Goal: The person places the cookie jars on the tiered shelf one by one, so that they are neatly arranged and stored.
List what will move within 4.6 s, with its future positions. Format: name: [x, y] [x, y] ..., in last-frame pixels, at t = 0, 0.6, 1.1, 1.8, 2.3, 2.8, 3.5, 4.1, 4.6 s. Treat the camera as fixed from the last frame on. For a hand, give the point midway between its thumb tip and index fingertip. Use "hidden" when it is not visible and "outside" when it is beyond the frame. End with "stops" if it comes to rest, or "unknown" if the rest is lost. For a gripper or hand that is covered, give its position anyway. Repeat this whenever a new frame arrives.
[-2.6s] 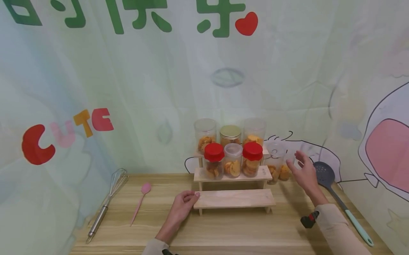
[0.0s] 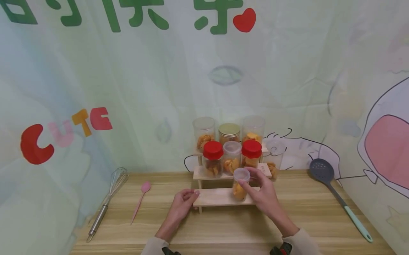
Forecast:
small clear cookie jar: [240, 184] [232, 184] stops
tall clear cookie jar: [273, 159] [273, 159] [273, 159] [273, 159] [273, 159] [273, 159] [273, 160] [278, 168] [286, 173]
right hand: [233, 174] [224, 172] [224, 173] [249, 167] [273, 157] [272, 150] [268, 147] [272, 153] [278, 157]

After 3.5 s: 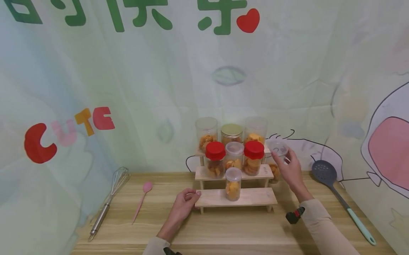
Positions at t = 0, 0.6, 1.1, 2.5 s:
tall clear cookie jar: [275, 161] [280, 170] [289, 175] [252, 180]
right hand: [270, 148] [275, 154] [280, 159] [247, 164]

